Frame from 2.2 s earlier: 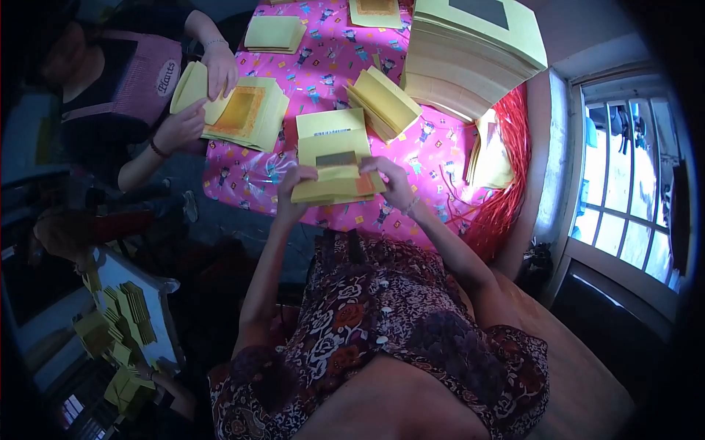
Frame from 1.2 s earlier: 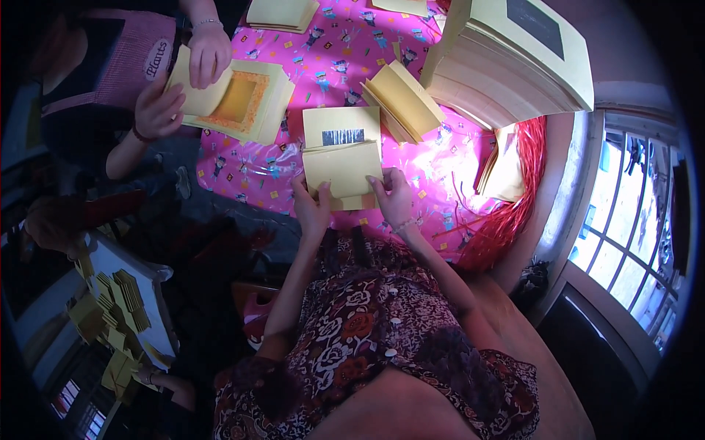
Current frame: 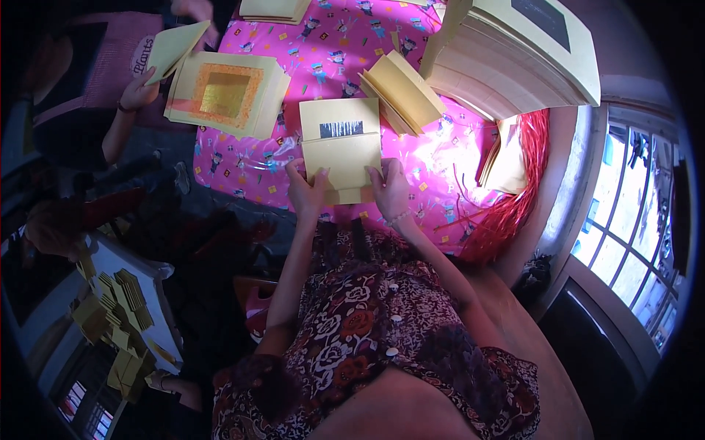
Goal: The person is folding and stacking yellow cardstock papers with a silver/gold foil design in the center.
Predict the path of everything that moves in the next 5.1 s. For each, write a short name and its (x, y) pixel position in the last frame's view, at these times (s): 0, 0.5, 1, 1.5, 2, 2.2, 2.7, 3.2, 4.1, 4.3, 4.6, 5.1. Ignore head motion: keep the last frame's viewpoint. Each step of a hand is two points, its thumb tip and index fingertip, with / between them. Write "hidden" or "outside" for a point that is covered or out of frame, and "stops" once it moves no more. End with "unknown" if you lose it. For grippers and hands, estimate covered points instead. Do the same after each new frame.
yellow paper with silver foil: (343, 163) (347, 164) (359, 159) (363, 157) (367, 158) (372, 159) (382, 155) (413, 160) (466, 174) stops
yellow paper with silver foil: (340, 122) (340, 122) (340, 122) (340, 122) (340, 122) (340, 122) (340, 122) (340, 122) (340, 122) (340, 122) (351, 142) (350, 141)
left hand: (324, 171)/(302, 162) (328, 169)/(308, 161) (358, 176)/(343, 165) (361, 177)/(345, 162) (355, 181)/(343, 167) (354, 182)/(345, 168) (350, 177)/(340, 160) (348, 169)/(360, 162) (359, 196)/(362, 173) (362, 193)/(361, 179) (362, 187)/(358, 179) (361, 183)/(358, 178)
right hand: (371, 170)/(382, 166) (373, 172)/(385, 167) (379, 167)/(387, 164) (370, 182)/(381, 181) (367, 183)/(380, 178) (369, 182)/(383, 176) (377, 178)/(385, 167) (406, 165)/(408, 156) (394, 193)/(397, 178) (383, 192)/(385, 182) (382, 182)/(386, 180) (381, 179)/(384, 178)

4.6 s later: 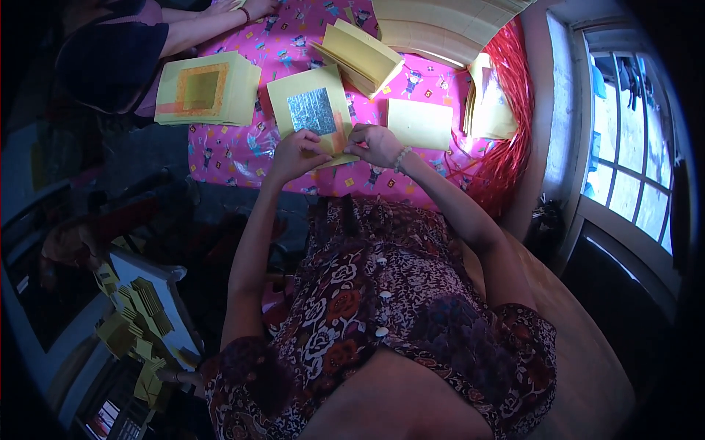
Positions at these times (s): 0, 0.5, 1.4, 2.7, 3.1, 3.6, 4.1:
yellow paper with silver foil: (312, 115) (309, 115) (297, 142) (289, 118) (286, 106) (285, 109) (300, 119)
left hand: (327, 160)/(322, 153) (326, 157)/(322, 152) (275, 133)/(271, 126) (272, 122)/(257, 114) (271, 112)/(258, 104) (270, 112)/(258, 105) (285, 117)/(274, 113)
right hand: (348, 151)/(352, 148) (346, 149)/(351, 147) (333, 131)/(338, 115) (329, 107)/(351, 110) (326, 97)/(348, 101) (325, 99)/(348, 103) (330, 102)/(350, 103)

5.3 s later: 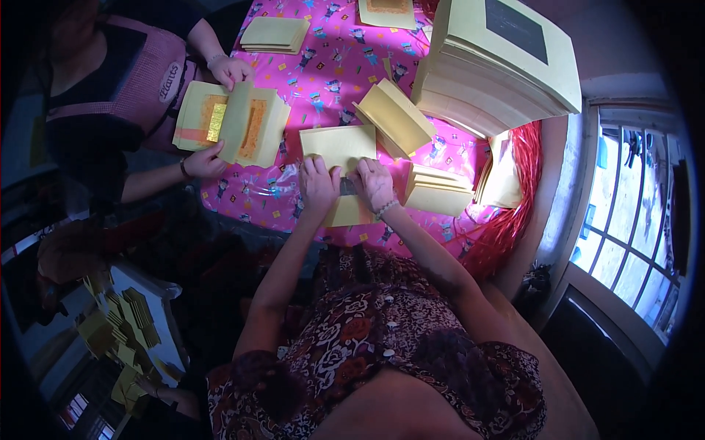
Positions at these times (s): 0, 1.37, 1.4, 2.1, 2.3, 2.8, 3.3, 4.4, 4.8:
yellow paper with silver foil: (342, 161) (355, 173) (356, 174) (361, 172) (398, 194) (457, 200) (454, 190) (448, 190) (446, 200)
left hand: (338, 167)/(320, 158) (320, 172)/(314, 169) (321, 171)/(315, 168) (307, 167)/(307, 163) (321, 189)/(322, 184) (404, 198)/(403, 191) (404, 189)/(399, 183) (408, 190)/(401, 177) (356, 214)/(352, 196)
right hand: (351, 176)/(359, 171) (348, 172)/(359, 163) (348, 171)/(360, 162) (357, 178)/(360, 167) (389, 190)/(408, 169) (449, 205)/(454, 201) (448, 194)/(454, 191) (447, 193)/(455, 192) (426, 191)/(433, 182)

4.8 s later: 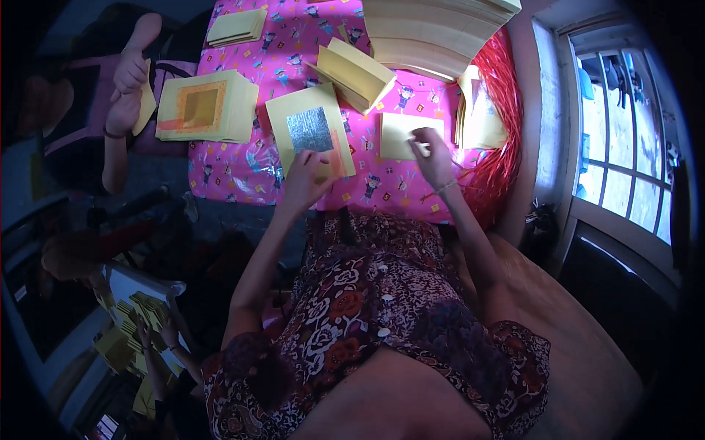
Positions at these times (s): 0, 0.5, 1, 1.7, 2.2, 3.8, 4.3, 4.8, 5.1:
yellow paper with silver foil: (310, 131) (310, 131) (316, 132) (316, 132) (319, 152) (316, 141) (315, 137) (318, 134) (316, 126)
right hand: (407, 144)/(415, 133) (356, 175)/(354, 164) (355, 168)/(357, 163) (352, 162)/(353, 160) (339, 152)/(340, 131) (332, 121)/(351, 122) (332, 118)/(349, 120) (335, 122)/(351, 119) (324, 128)/(333, 121)

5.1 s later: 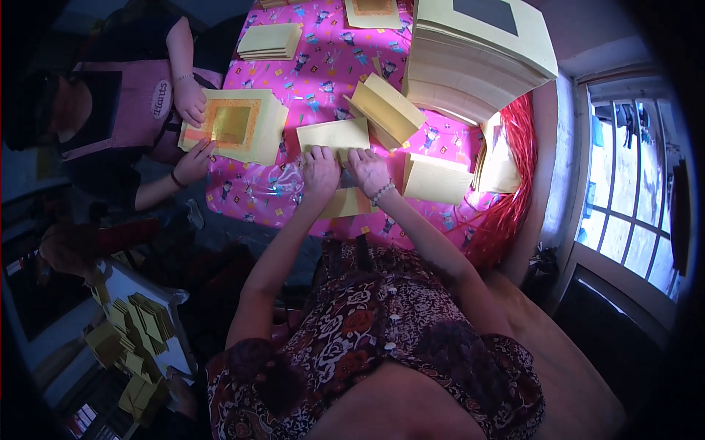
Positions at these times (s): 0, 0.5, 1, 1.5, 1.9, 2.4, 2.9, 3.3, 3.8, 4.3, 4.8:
yellow paper with silver foil: (337, 156) (338, 156) (335, 155) (346, 158) (359, 156) (370, 159) (451, 179) (446, 175) (443, 174) (442, 174) (434, 177)
left hand: (336, 162)/(324, 154) (335, 164)/(319, 153) (328, 163)/(315, 150) (326, 165)/(318, 161) (330, 165)/(319, 166) (321, 170)/(320, 167) (409, 185)/(404, 179) (410, 182)/(404, 179) (409, 182)/(402, 174) (407, 180)/(399, 166) (381, 192)/(373, 175)
right hand: (348, 161)/(357, 156) (352, 169)/(357, 164) (350, 165)/(355, 160) (352, 164)/(359, 155) (355, 167)/(358, 156) (367, 179)/(376, 160) (447, 192)/(457, 182) (447, 182)/(457, 173) (444, 182)/(456, 174) (444, 181)/(459, 172) (446, 172)/(460, 163)

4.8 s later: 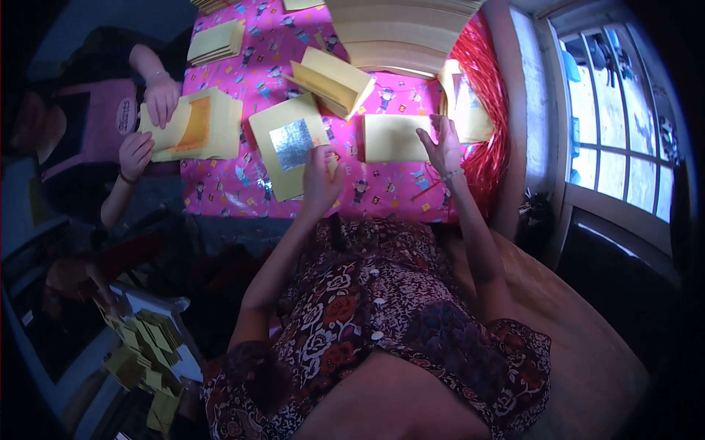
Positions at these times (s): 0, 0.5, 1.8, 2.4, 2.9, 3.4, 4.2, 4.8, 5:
yellow paper with silver foil: (291, 145) (291, 145) (296, 144) (298, 162) (298, 153) (297, 152) (301, 145) (300, 138) (298, 139)
left hand: (343, 166)/(331, 149) (310, 192)/(303, 174) (304, 191)/(299, 178) (261, 162)/(259, 156) (259, 153)/(246, 144) (258, 153)/(238, 143) (276, 144)/(262, 135) (294, 145)/(270, 131) (289, 147)/(269, 135)
right hand: (417, 132)/(432, 120) (334, 183)/(330, 168) (329, 172)/(332, 168) (313, 161)/(314, 141) (308, 135)/(322, 134) (307, 132)/(323, 133) (309, 128)/(326, 130) (299, 146)/(308, 140) (302, 146)/(308, 142)

